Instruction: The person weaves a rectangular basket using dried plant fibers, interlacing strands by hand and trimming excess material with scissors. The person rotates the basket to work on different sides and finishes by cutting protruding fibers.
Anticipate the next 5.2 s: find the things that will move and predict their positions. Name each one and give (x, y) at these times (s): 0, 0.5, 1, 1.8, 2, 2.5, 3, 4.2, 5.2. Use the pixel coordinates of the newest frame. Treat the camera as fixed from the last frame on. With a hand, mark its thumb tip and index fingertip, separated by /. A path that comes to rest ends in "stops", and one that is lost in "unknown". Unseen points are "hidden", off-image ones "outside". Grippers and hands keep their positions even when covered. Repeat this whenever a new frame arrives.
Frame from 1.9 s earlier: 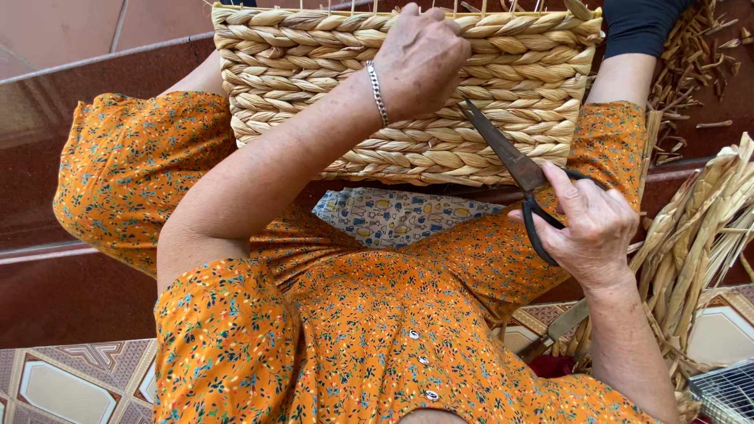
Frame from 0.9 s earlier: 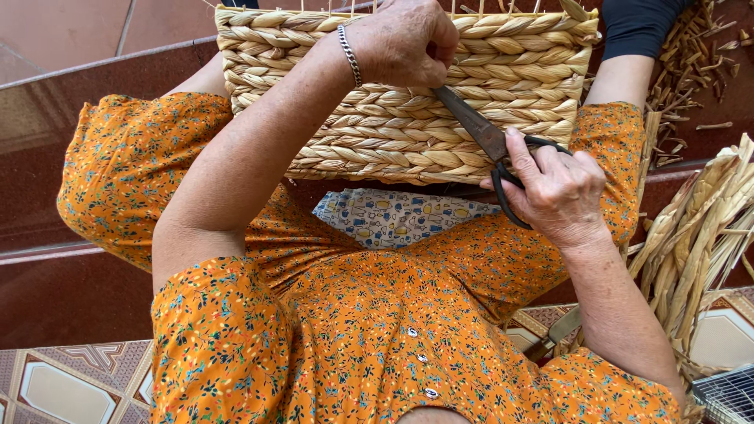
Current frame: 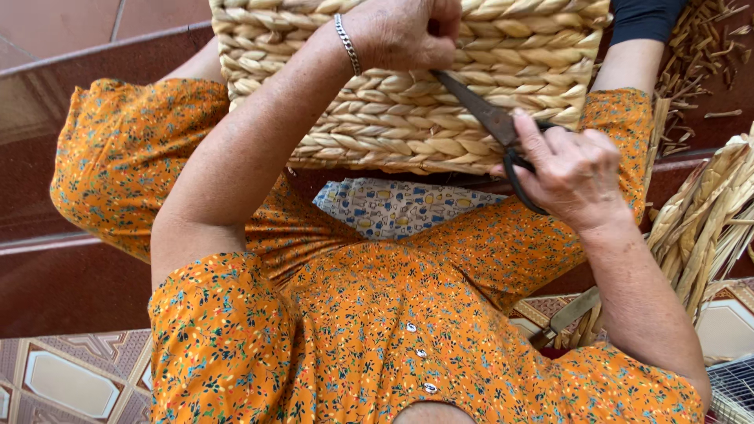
woven rectangular fiber basket: (406, 80) (421, 91) (421, 91) (414, 89) (413, 91) (414, 96) (413, 100) stops
large black-handled scissors: (503, 128) (581, 185) (567, 196) (482, 180) (500, 179) (502, 198) (515, 193) (495, 204) (492, 201)
left hand: (443, 49)/(437, 47) (405, 126)/(416, 122) (450, 150)/(449, 149) (454, 133)/(454, 132) (420, 137)/(413, 132) (387, 160)/(392, 166) (381, 168)/(388, 172) (391, 166)/(394, 167) (390, 169)/(391, 168)
right hand: (496, 163)/(520, 112) (556, 220)/(604, 178) (549, 227)/(585, 187) (474, 206)/(492, 165) (490, 215)/(514, 167) (515, 226)/(502, 191) (535, 218)/(517, 189) (507, 224)/(495, 203) (500, 221)/(488, 199)

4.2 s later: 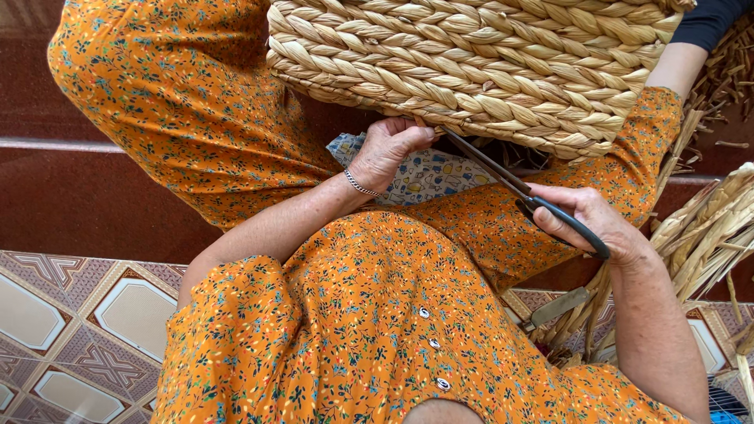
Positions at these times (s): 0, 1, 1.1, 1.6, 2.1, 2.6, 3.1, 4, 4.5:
woven rectangular fiber basket: (471, 65) (470, 65) (470, 65) (470, 67) (475, 66) (465, 67) (465, 67) (473, 39) (459, 36)
large black-handled scissors: (525, 196) (523, 192) (525, 200) (512, 187) (502, 174) (565, 229) (577, 257) (634, 260) (690, 242)
left hand: (427, 134)/(428, 136) (425, 136)/(425, 137) (423, 137)/(425, 136) (419, 145)/(417, 148) (423, 155)/(415, 157) (435, 164)/(430, 159) (454, 131)/(455, 144) (566, 166)/(567, 167) (562, 189)/(565, 188)
right hand: (535, 217)/(524, 194) (528, 214)/(518, 189) (535, 227)/(523, 196) (523, 211)/(509, 180) (511, 191)/(502, 187) (578, 267)/(566, 220) (580, 288)/(582, 251) (640, 290)/(632, 254) (699, 293)/(670, 237)

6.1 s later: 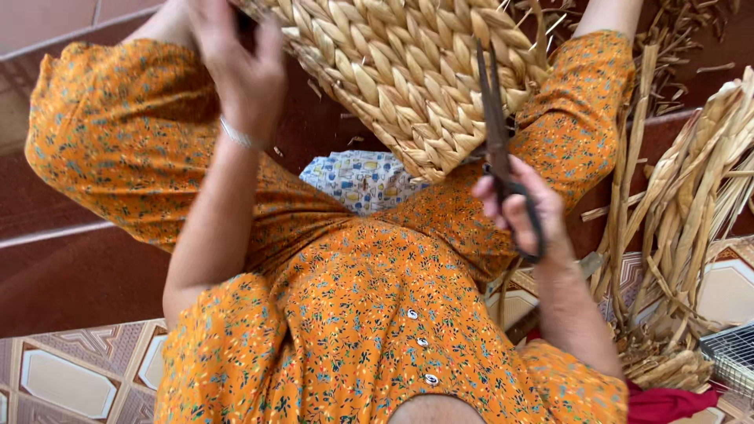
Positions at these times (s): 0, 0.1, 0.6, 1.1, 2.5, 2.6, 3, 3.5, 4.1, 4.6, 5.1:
woven rectangular fiber basket: hidden (412, 75) (415, 97) (417, 99) outside outside (421, 50) (412, 58) stops
large black-handled scissors: (500, 159) (519, 183) (500, 231) (473, 224) (535, 63) (540, 60) (736, 46) (717, 76) (593, 132) (576, 92) (580, 90)
right hand: (509, 209)/(497, 159) (536, 226)/(511, 176) (514, 255)/(496, 226) (477, 242)/(462, 220) (532, 57)/(521, 56) (537, 60)/(520, 50) (664, 102)/(701, 31) (632, 146)/(708, 59) (575, 192)/(618, 109) (561, 170)/(612, 63) (568, 168)/(615, 64)

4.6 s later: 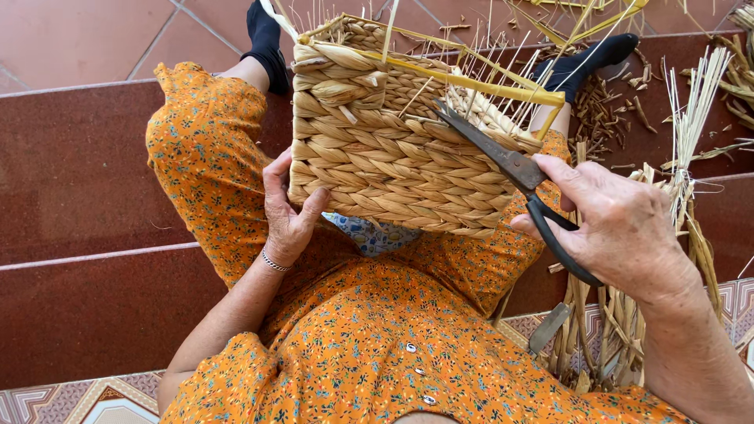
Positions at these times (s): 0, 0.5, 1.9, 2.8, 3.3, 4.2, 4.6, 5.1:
woven rectangular fiber basket: (406, 141) (408, 140) (401, 145) (401, 146) (402, 146) (393, 147) stops
large black-handled scissors: (523, 173) (526, 172) (492, 170) (482, 166) (485, 184) (471, 125) (473, 133) (475, 134)
left hand: (324, 190)/(295, 153) (325, 191)/(296, 152) (329, 198)/(298, 160) stops
right hand: (516, 226)/(544, 157) (521, 225)/(546, 158) (488, 214)/(501, 158) (478, 208)/(504, 161) (482, 216)/(498, 186) (468, 175)/(488, 111) (461, 183)/(487, 112) (465, 176)/(491, 113)

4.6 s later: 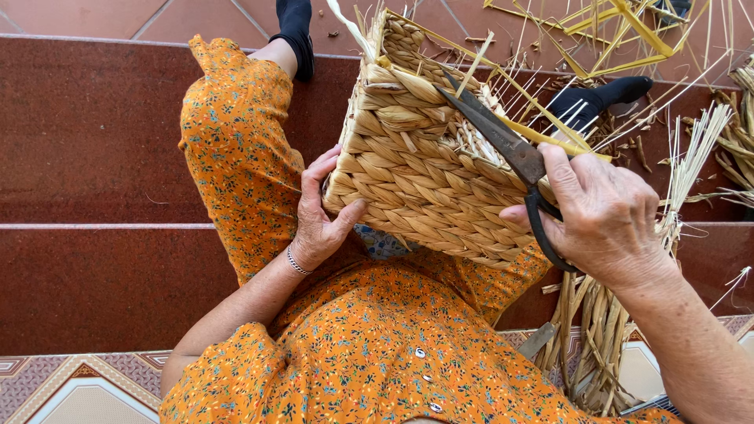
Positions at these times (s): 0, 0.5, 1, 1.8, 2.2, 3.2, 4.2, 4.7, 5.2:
woven rectangular fiber basket: (436, 159) (435, 160) (437, 156) (427, 158) (421, 165) (419, 164) (423, 161) (425, 170) (427, 170)
large black-handled scissors: (528, 164) (526, 165) (521, 185) (521, 154) (511, 157) (475, 142) (537, 145) (526, 184) (515, 182)
left hand: (365, 203)/(339, 158) (363, 201)/(338, 158) (364, 185)/(337, 140) (358, 183)/(340, 133) (402, 139)/(359, 112) (365, 121)/(354, 126) (317, 102)/(286, 59) (378, 111)/(343, 55) (389, 116)/(340, 60)
right hand: (503, 210)/(548, 147) (506, 203)/(548, 148) (503, 206)/(542, 154) (496, 190)/(540, 130) (488, 190)/(530, 133) (485, 169)/(498, 113) (511, 199)/(550, 118) (513, 228)/(536, 165) (509, 224)/(530, 176)

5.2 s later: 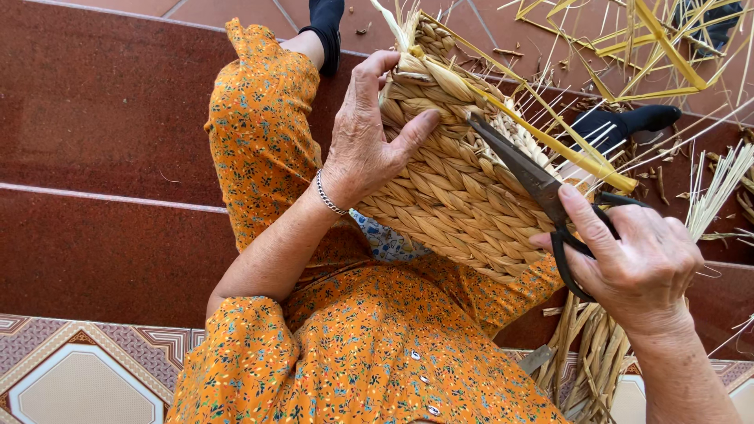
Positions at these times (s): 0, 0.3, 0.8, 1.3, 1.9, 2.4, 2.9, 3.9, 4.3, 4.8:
woven rectangular fiber basket: (465, 174) (464, 174) (465, 175) (464, 176) (469, 172) (482, 171) (496, 177) (522, 185) (519, 185) (519, 139)
large black-handled scissors: (550, 197) (556, 194) (535, 184) (532, 174) (705, 208) (601, 246) (585, 233) (564, 248) (623, 255) (610, 199)
left hand: (434, 116)/(395, 56) (433, 116)/(397, 56) (436, 117)/(397, 56) (433, 119)/(396, 59) (433, 117)/(394, 52) (439, 108)/(399, 43) (518, 199)/(542, 187) (556, 160)/(551, 153) (476, 124)/(483, 110) (438, 203)/(455, 164)
right hand: (539, 237)/(568, 192) (546, 226)/(568, 184) (524, 213)/(547, 171) (523, 204)/(543, 162) (650, 231)/(715, 171) (561, 274)/(622, 237) (543, 258)/(602, 226) (541, 272)/(583, 238) (568, 273)/(630, 242) (569, 218)/(632, 191)

